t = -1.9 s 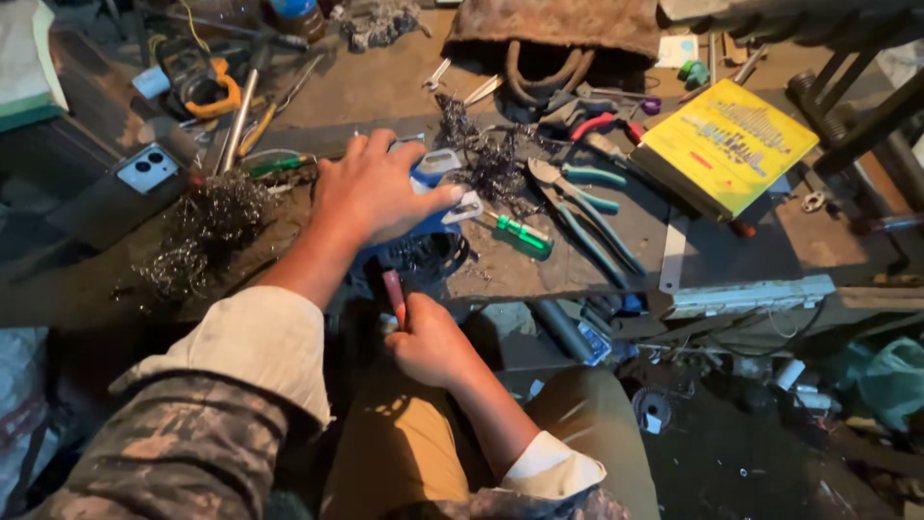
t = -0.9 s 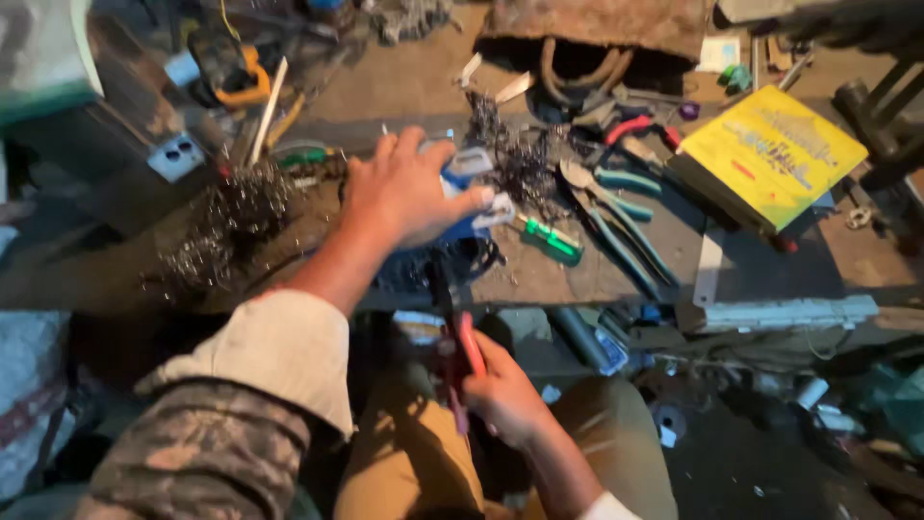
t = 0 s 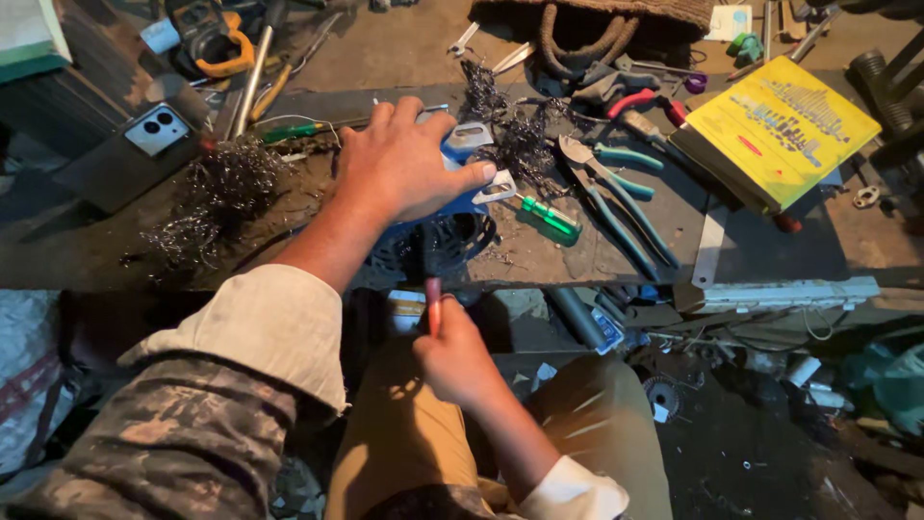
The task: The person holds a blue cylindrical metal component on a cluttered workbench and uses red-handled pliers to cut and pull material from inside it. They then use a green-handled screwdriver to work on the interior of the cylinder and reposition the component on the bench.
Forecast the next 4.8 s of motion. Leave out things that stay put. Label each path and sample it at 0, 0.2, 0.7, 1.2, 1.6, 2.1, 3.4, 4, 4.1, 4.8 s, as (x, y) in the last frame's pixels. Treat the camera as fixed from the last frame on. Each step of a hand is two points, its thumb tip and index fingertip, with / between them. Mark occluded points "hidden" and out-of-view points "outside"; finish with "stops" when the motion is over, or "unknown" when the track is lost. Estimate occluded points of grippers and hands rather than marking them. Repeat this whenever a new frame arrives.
red-handled pliers: (432, 293) (442, 296) (400, 290) (444, 316) (431, 307) (446, 315) (420, 297) (462, 316) (462, 316) (458, 337)
left hand: (486, 181)/(447, 123) (485, 183)/(445, 122) (481, 183)/(443, 125) (473, 191)/(441, 137) (481, 185)/(441, 122) (468, 190)/(430, 131) stops
right hand: (425, 339)/(432, 311) (445, 353)/(447, 306) (393, 329)/(396, 318) (471, 371)/(431, 323) (423, 362)/(422, 325) (458, 367)/(425, 318) (423, 348)/(423, 328) (502, 348)/(445, 302) (496, 349)/(445, 302) (497, 388)/(440, 328)

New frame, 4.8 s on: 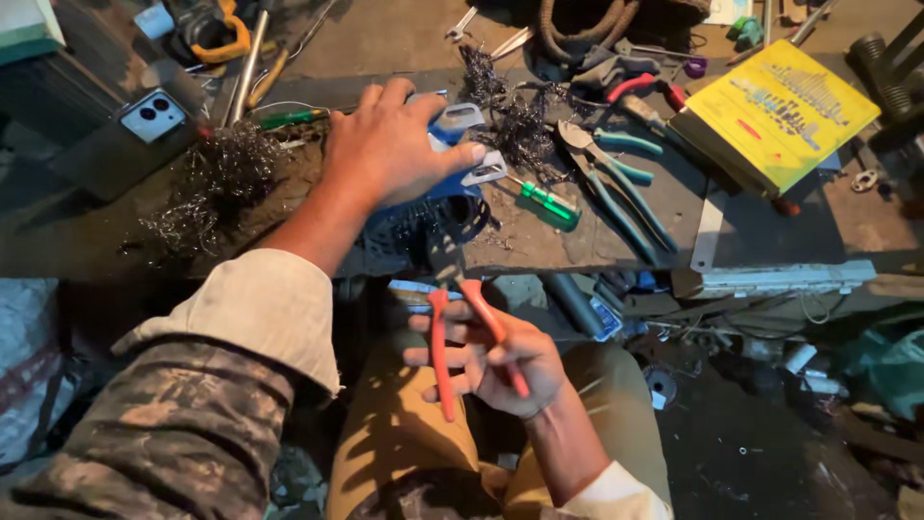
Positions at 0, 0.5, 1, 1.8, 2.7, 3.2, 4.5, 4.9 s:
red-handled pliers: (456, 311) (456, 289) (448, 298) (454, 286) (436, 297) (455, 284) (451, 265) (418, 246)
left hand: (472, 161)/(435, 105) (474, 159)/(437, 101) (490, 155)/(447, 94) (474, 156)/(437, 100) (473, 150)/(436, 95) (477, 152)/(439, 97) (484, 150)/(444, 94) (477, 152)/(439, 92)
right hand: (494, 363)/(438, 302) (498, 321)/(442, 277) (443, 356)/(425, 301) (492, 317)/(448, 282) (449, 351)/(425, 310) (491, 333)/(443, 287) (456, 289)/(466, 266) (409, 287)/(414, 264)

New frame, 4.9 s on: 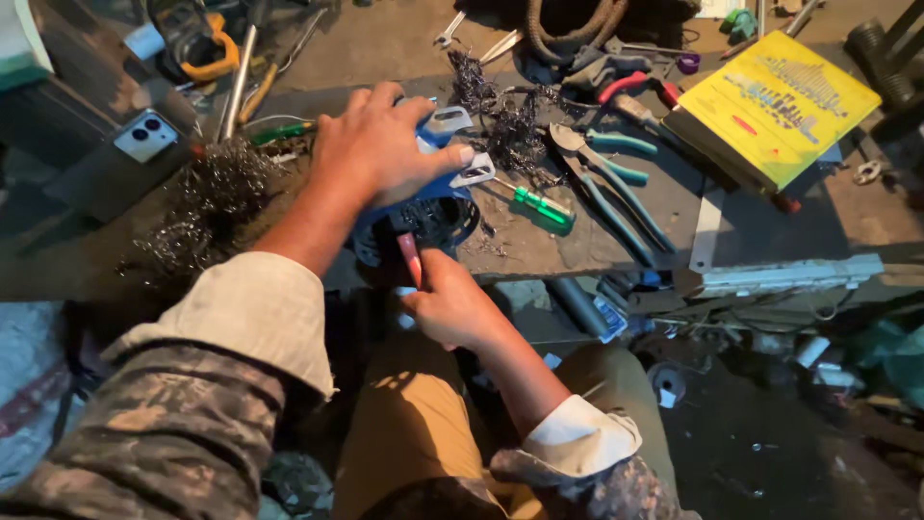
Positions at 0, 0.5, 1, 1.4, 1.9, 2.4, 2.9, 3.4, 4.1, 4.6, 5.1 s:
red-handled pliers: (410, 257) (443, 303) (407, 260) (444, 311) (439, 299) (429, 296) (440, 290) (424, 293) (433, 298) (424, 290) (417, 263)
right hand: (402, 297)/(406, 274) (481, 340)/(427, 294) (402, 292)/(404, 285) (463, 359)/(428, 311) (478, 330)/(424, 293) (421, 332)/(412, 302) (453, 327)/(418, 283) (423, 337)/(408, 298) (463, 340)/(412, 281) (418, 305)/(414, 277) (415, 303)/(414, 263)

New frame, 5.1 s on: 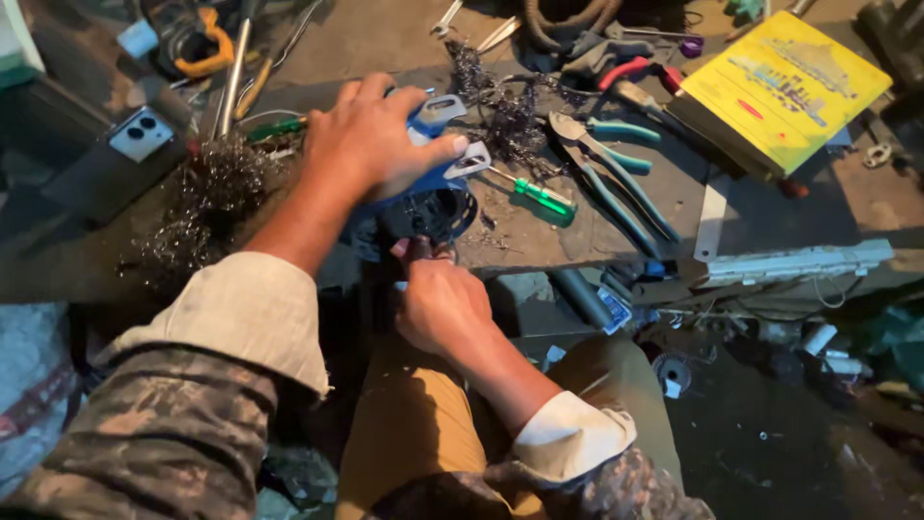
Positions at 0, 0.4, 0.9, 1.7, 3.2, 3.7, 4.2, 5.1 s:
red-handled pliers: (413, 253) (428, 286) (430, 249) (437, 305) (433, 287) (462, 315) (431, 292) (429, 305)
right hand: (411, 293)/(410, 252) (432, 333)/(418, 307) (462, 259)/(412, 230) (478, 339)/(427, 294) (463, 318)/(421, 287) (489, 369)/(443, 321) (451, 341)/(417, 291) (452, 346)/(413, 299)

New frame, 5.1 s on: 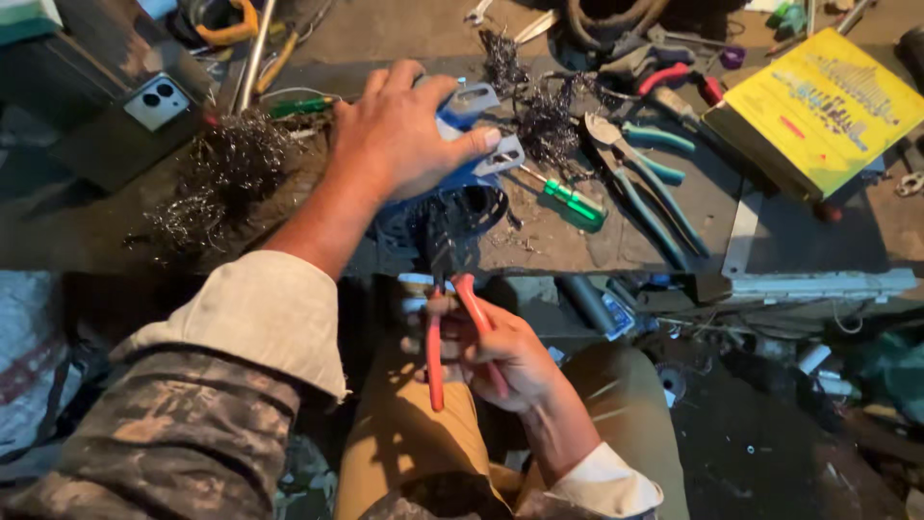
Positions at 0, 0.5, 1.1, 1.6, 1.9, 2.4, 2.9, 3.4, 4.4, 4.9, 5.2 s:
red-handled pliers: (450, 308) (452, 286) (449, 269) (428, 252) (447, 303) (449, 289) (453, 308) (462, 286) (428, 259) (454, 285) (447, 288)
right hand: (473, 352)/(434, 301) (483, 336)/(432, 279) (446, 322)/(450, 288) (432, 300)/(435, 279) (449, 351)/(426, 295) (457, 336)/(440, 291) (481, 362)/(438, 302) (492, 329)/(453, 287) (428, 303)/(423, 279) (474, 332)/(440, 282) (440, 330)/(425, 291)

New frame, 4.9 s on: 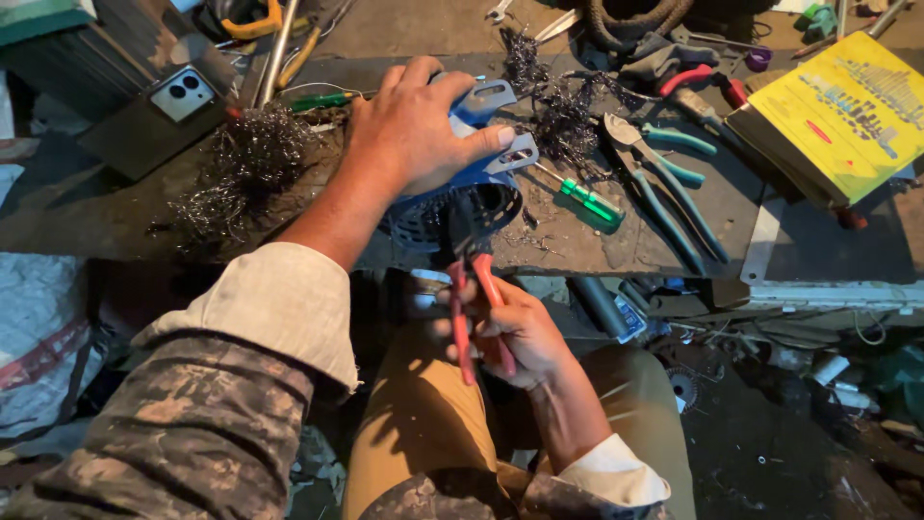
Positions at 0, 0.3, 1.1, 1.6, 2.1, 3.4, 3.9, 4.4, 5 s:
red-handled pliers: (471, 285) (463, 287) (459, 259) (456, 278) (474, 283) (464, 285) (432, 257) (465, 282) (430, 278)
left hand: (503, 148)/(467, 87) (513, 139)/(475, 67) (505, 145)/(469, 86) (502, 148)/(466, 87) stops
right hand: (488, 332)/(456, 281) (455, 329)/(441, 289) (449, 301)/(449, 252) (447, 323)/(442, 291) (488, 316)/(457, 266) (497, 328)/(444, 271) (417, 297)/(415, 270) (498, 318)/(444, 267) (439, 324)/(413, 270)

